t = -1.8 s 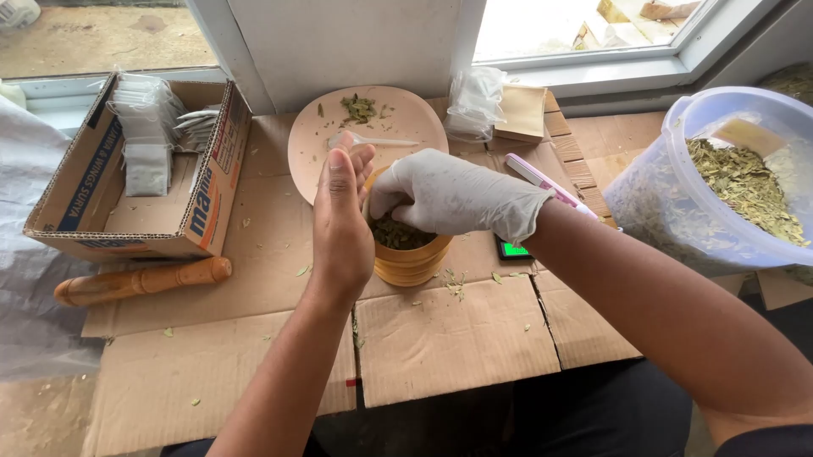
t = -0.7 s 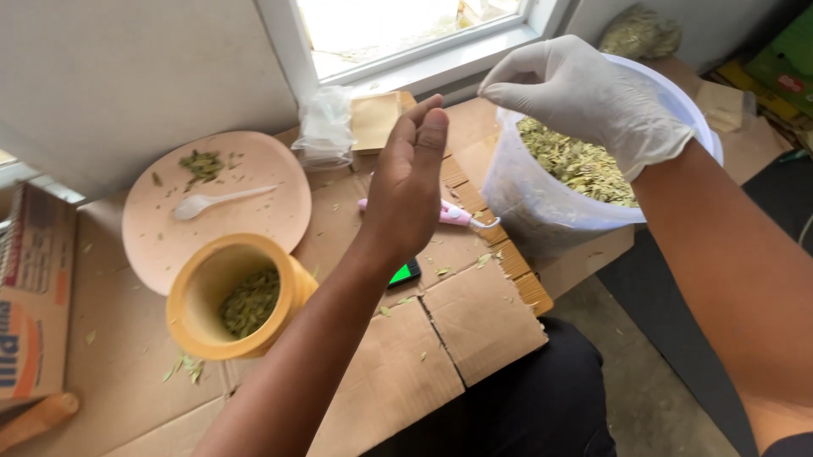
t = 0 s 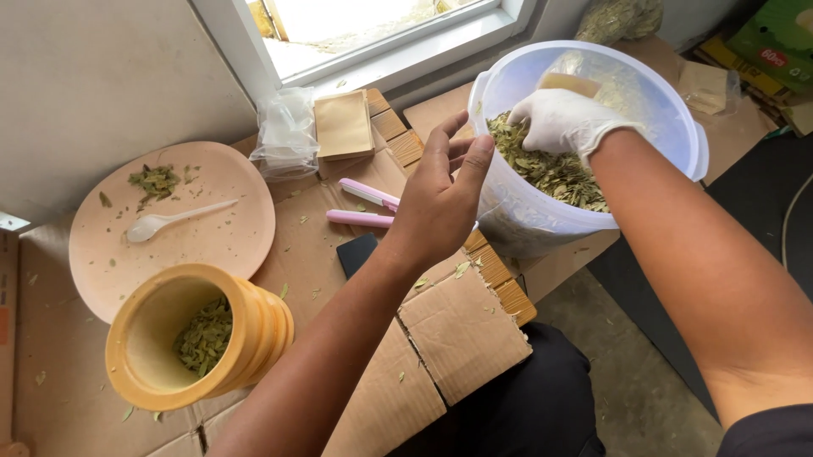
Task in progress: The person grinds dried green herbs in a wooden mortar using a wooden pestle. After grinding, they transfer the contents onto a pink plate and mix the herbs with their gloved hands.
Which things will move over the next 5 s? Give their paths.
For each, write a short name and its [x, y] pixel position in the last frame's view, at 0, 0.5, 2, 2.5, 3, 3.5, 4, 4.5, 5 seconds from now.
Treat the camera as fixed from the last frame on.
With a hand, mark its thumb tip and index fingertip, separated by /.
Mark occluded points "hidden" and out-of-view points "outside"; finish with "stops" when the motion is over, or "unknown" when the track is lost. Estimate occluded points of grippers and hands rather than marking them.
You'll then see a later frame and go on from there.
pinch of dried green herbs: [513, 133] [509, 134] [529, 128] [311, 233] [104, 353] [147, 369] hidden hidden hidden
left hand: [485, 139]/[470, 114] [478, 147]/[460, 120] [444, 141]/[465, 141] [236, 218]/[363, 211] outside/[113, 297] outside/[81, 302] outside/[90, 304] [67, 368]/[122, 310] [118, 367]/[131, 316]
right hand: [534, 139]/[509, 126] [518, 142]/[511, 139] [525, 111]/[502, 124] [296, 202]/[288, 236] [72, 345]/[68, 356] [133, 341]/[103, 360] [141, 341]/[130, 352] [180, 329]/[178, 326] [173, 324]/[162, 325]

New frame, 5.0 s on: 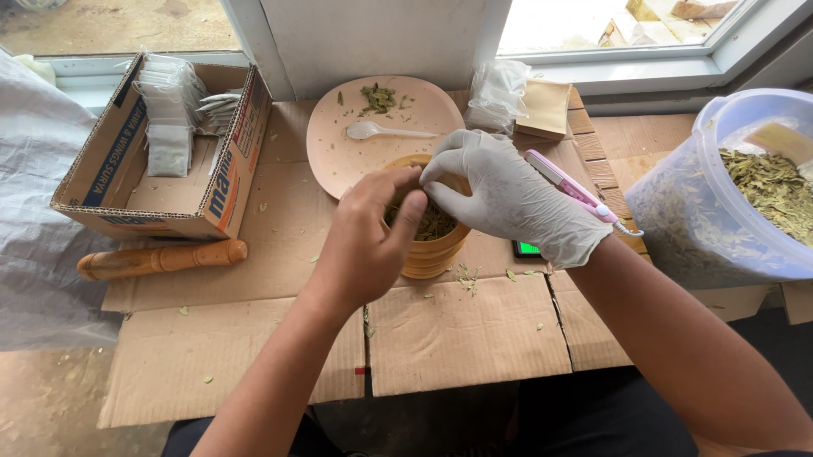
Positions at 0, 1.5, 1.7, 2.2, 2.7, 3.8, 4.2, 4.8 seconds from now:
wooden pestle: [163, 259] [200, 241] [201, 251] [331, 155] [484, 133] [429, 203] [431, 176] [441, 180]
left hand: [426, 193]/[426, 167] [189, 245]/[195, 221] [194, 264]/[204, 233] [221, 220]/[213, 165] [435, 273]/[363, 163] [429, 275]/[374, 189] [433, 268]/[377, 193] [437, 270]/[380, 194]
right hand: [429, 191]/[420, 188] [229, 259]/[219, 246] [229, 277]/[225, 264] [258, 187]/[253, 128] [475, 112]/[501, 30] [372, 168]/[386, 172] [373, 130]/[385, 139] [392, 133]/[403, 145]

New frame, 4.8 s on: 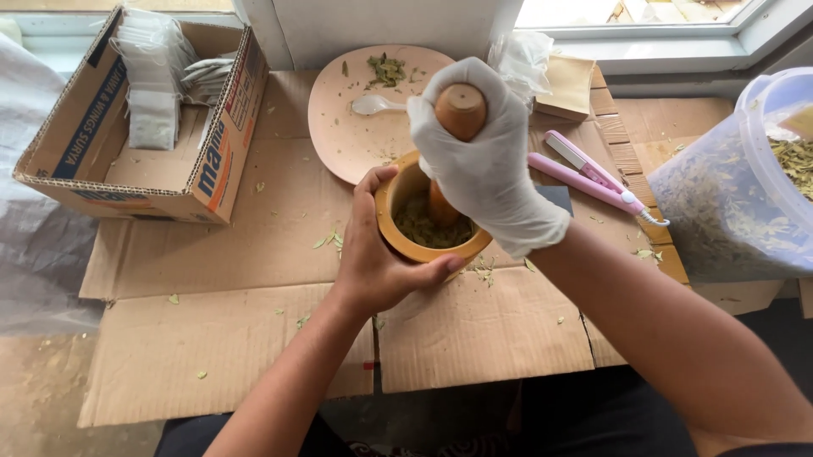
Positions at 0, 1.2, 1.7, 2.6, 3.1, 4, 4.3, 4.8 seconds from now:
wooden pestle: [451, 163] [446, 182] [418, 174] [478, 188] [432, 168] [423, 182] [484, 190] [428, 179]
left hand: [457, 260]/[393, 174] [456, 259]/[398, 172] [457, 261]/[409, 173] [459, 264]/[380, 141] [466, 273]/[419, 155] [467, 262]/[444, 180] [461, 270]/[399, 152] [461, 264]/[421, 175]
right hand: [415, 100]/[430, 113] [400, 129]/[419, 142] [374, 115]/[393, 127] [440, 152]/[454, 173] [399, 102]/[415, 123] [374, 174]/[394, 191] [438, 170]/[451, 182] [392, 129]/[403, 149]

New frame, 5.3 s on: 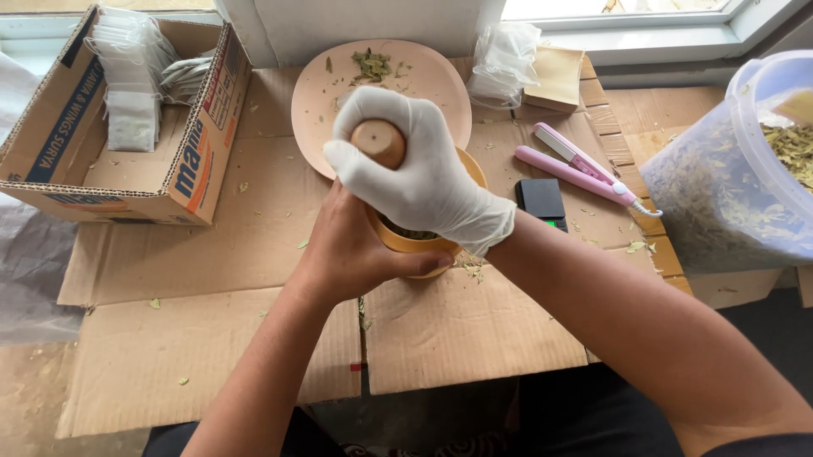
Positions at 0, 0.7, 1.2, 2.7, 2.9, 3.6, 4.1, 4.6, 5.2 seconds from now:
wooden pestle: [385, 165] [385, 156] [428, 162] [431, 175] [425, 175] [428, 169] [427, 175] [420, 170] [441, 162]
left hand: [447, 252]/[405, 147] [446, 254]/[406, 150] [449, 257]/[401, 149] [449, 257]/[390, 139] [449, 258]/[402, 155] [448, 260]/[388, 143] [446, 260]/[396, 143] [447, 262]/[386, 140] [449, 260]/[385, 140]
right hand: [336, 147]/[348, 160] [330, 137]/[348, 159] [386, 128]/[397, 147] [391, 125]/[403, 152] [384, 122]/[396, 151] [391, 91]/[406, 115] [376, 128]/[401, 141] [376, 113]/[401, 128] [392, 91]/[419, 113]

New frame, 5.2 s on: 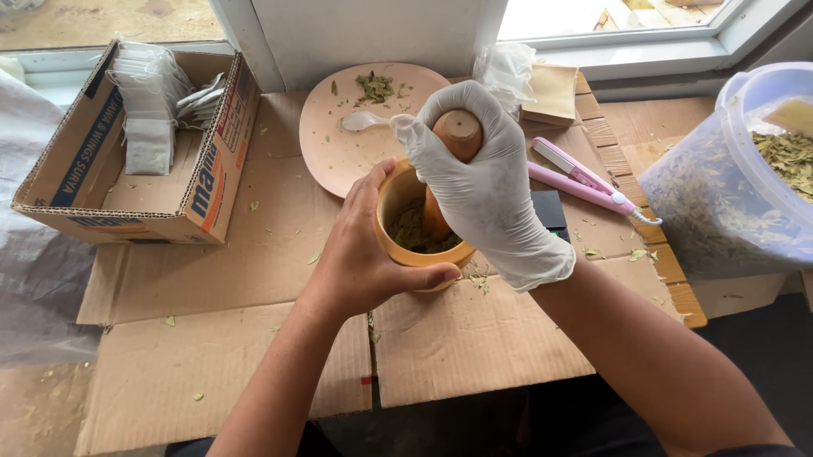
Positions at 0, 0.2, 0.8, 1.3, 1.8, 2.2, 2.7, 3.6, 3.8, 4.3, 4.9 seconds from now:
wooden pestle: [446, 180] [443, 158] [433, 183] [441, 187] [433, 175] [414, 190] [397, 177] [434, 212] [438, 192] [442, 211] [399, 184]
left hand: [455, 273]/[391, 160] [453, 274]/[396, 164] [456, 274]/[394, 164] [455, 272]/[396, 161] [453, 272]/[408, 163] [453, 273]/[406, 181] [449, 275]/[399, 202] [450, 274]/[408, 167] [450, 276]/[397, 164] [451, 278]/[398, 166] [452, 278]/[404, 189]
right hand: [398, 117]/[424, 136] [383, 102]/[413, 123] [385, 122]/[410, 143] [392, 129]/[420, 141] [396, 116]/[413, 129] [359, 185]/[379, 189] [341, 114]/[362, 137] [387, 209]/[393, 223] [396, 146]/[408, 166] [398, 180]/[410, 197] [346, 131]/[353, 140]

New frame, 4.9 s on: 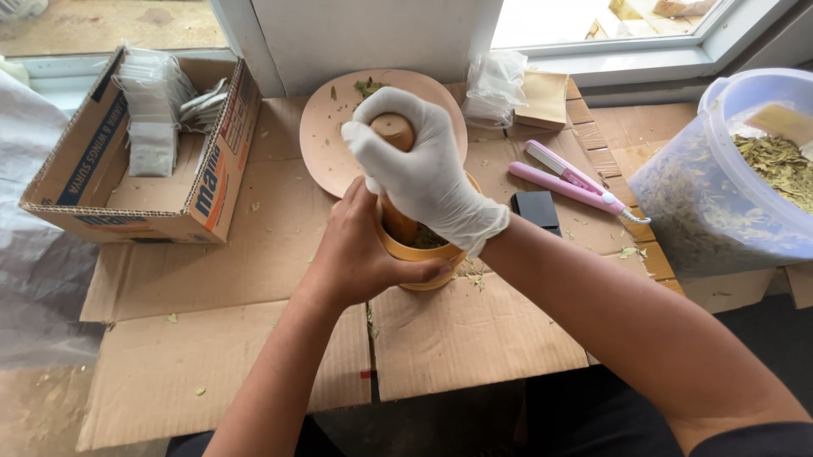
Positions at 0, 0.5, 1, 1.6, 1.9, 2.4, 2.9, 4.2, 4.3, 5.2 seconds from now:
wooden pestle: [398, 180] [423, 166] [410, 178] [426, 180] [429, 176] [433, 166] [452, 189] [455, 166] [431, 156] [428, 207]
left hand: [447, 272]/[401, 187] [451, 276]/[394, 163] [446, 269]/[399, 177] [446, 270]/[394, 164] [446, 270]/[402, 161] [445, 271]/[395, 165] [442, 271]/[395, 164] [442, 269]/[394, 164] [444, 269]/[405, 167] [458, 282]/[405, 156]
right hand: [348, 129]/[354, 138] [376, 138]/[372, 143] [372, 154]/[379, 166] [393, 113]/[406, 135] [391, 118]/[404, 139] [398, 106]/[407, 127] [419, 146]/[434, 171] [432, 104]/[435, 126] [397, 99]/[403, 112] [384, 195]/[396, 207]

